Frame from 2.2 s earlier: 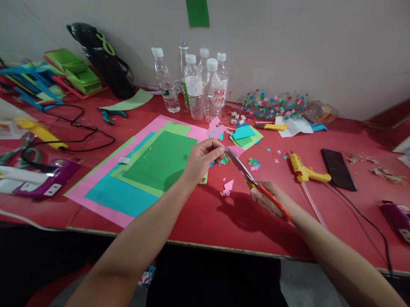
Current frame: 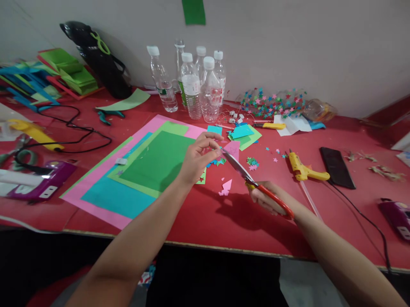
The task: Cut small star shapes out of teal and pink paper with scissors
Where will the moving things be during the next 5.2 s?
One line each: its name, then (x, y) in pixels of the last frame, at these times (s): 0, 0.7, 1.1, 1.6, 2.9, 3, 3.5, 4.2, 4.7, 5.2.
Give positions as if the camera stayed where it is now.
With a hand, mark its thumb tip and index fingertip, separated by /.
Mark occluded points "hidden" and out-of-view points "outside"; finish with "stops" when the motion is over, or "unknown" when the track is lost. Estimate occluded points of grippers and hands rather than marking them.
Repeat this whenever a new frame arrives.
red and yellow handled scissors: (252, 182) (247, 181) (247, 182) (246, 182) (265, 167) (268, 162) (303, 153) (296, 156) (288, 157) (272, 162)
pink paper strip with star cutouts: (231, 150) (230, 144) (231, 143) (230, 143) (234, 161) (241, 176) (267, 159) (263, 163) (257, 166) (246, 180)
left hand: (221, 151)/(219, 156) (223, 150)/(222, 155) (223, 151)/(222, 155) (223, 151)/(222, 156) (234, 160)/(230, 163) (245, 172)/(241, 175) (241, 166)/(238, 168) (235, 177)/(234, 168) (228, 165)/(231, 157) (245, 178)/(246, 171)
right hand: (247, 191)/(257, 202) (244, 190)/(250, 204) (241, 190)/(250, 205) (240, 190)/(249, 203) (253, 177)/(261, 188) (254, 174)/(264, 187) (287, 157)/(296, 175) (282, 160)/(291, 174) (274, 163)/(285, 177) (258, 174)/(271, 190)

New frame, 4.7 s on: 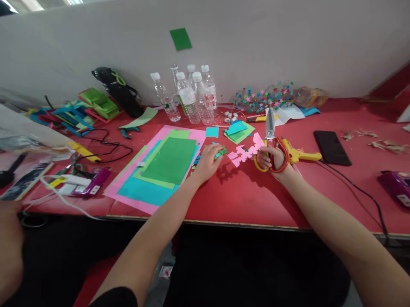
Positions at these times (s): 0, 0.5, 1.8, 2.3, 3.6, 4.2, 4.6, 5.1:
red and yellow handled scissors: (270, 141) (257, 148) (259, 145) (260, 144) (249, 154) (249, 159) (251, 154) (275, 140)
pink paper strip with star cutouts: (245, 153) (238, 166) (235, 164) (237, 162) (229, 175) (220, 158) (231, 179) (239, 146)
left hand: (223, 156)/(225, 150) (237, 165)/(238, 159) (224, 111)/(225, 109) (229, 110)/(232, 101) (238, 162)/(233, 165) (224, 147)/(221, 151) (238, 173)/(229, 175) (226, 151)/(224, 157)
right hand: (259, 148)/(270, 159) (247, 159)/(259, 172) (248, 156)/(261, 168) (250, 155)/(261, 166) (239, 165)/(244, 167) (240, 168)/(250, 170) (240, 168)/(245, 170) (252, 150)/(257, 154)

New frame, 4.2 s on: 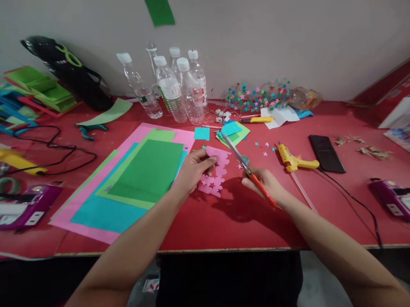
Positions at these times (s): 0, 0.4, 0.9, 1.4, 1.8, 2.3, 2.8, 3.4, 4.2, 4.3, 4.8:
red and yellow handled scissors: (248, 171) (252, 167) (280, 152) (249, 171) (242, 178) (240, 179) (240, 178) (240, 177) (240, 177) (240, 177) (237, 181)
pink paper strip with star cutouts: (215, 172) (228, 197) (238, 156) (195, 160) (182, 159) (184, 159) (184, 159) (183, 157) (183, 156) (184, 158) (184, 165)
left hand: (219, 158)/(215, 163) (236, 189)/(225, 192) (222, 164)/(220, 171) (224, 160)/(221, 162) (214, 155)/(212, 160) (216, 156)/(212, 163) (216, 157)/(212, 162) (216, 156)/(212, 160) (208, 153)/(208, 157) (209, 154)/(209, 159) (210, 156)/(211, 167)
right hand: (239, 182)/(249, 184) (239, 184)/(245, 186) (253, 163)/(258, 166) (238, 182)/(246, 185) (234, 189)/(246, 192) (234, 192)/(249, 196) (234, 190)/(250, 196) (234, 190)/(250, 195) (233, 188)/(247, 194) (233, 188)/(246, 195) (236, 190)/(241, 203)

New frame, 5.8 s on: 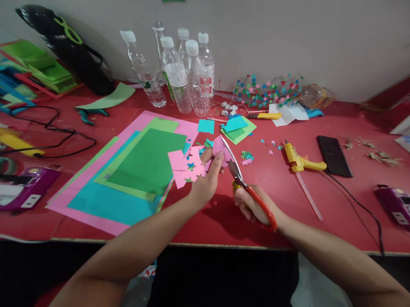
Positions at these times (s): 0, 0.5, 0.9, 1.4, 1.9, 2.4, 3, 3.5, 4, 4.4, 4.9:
red and yellow handled scissors: (240, 182) (242, 180) (245, 175) stops
pink paper strip with star cutouts: (195, 164) (193, 163) (199, 155) (195, 125) (192, 118) (194, 112) (203, 109) (203, 108) (202, 110) stops
left hand: (221, 153)/(221, 167) (220, 151)/(220, 166) (227, 152)/(226, 157) (219, 146)/(216, 150) (217, 146)/(212, 149) (213, 144)/(211, 148) stops
right hand: (235, 188)/(239, 207) (235, 189)/(243, 203) (236, 185)/(247, 195) stops

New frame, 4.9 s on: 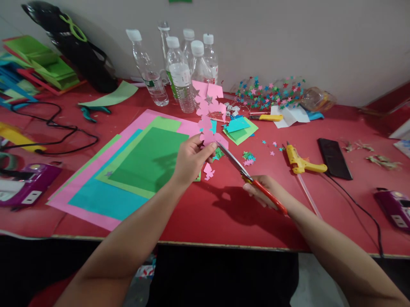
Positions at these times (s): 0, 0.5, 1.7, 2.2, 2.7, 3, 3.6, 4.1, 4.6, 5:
pink paper strip with star cutouts: (206, 111) (196, 114) (200, 116) (194, 120) (189, 134) (189, 134) (190, 133) (198, 121) (210, 108) (214, 104)

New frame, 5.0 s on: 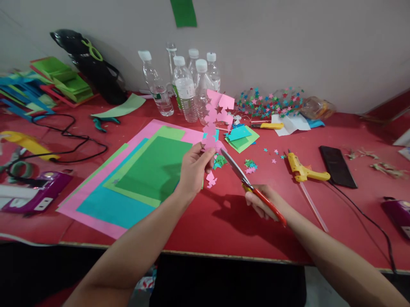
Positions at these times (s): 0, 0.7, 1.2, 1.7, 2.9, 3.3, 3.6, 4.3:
pink paper strip with star cutouts: (216, 116) (223, 120) (228, 117) (234, 126) (236, 136) (236, 136) (234, 134) (234, 127)

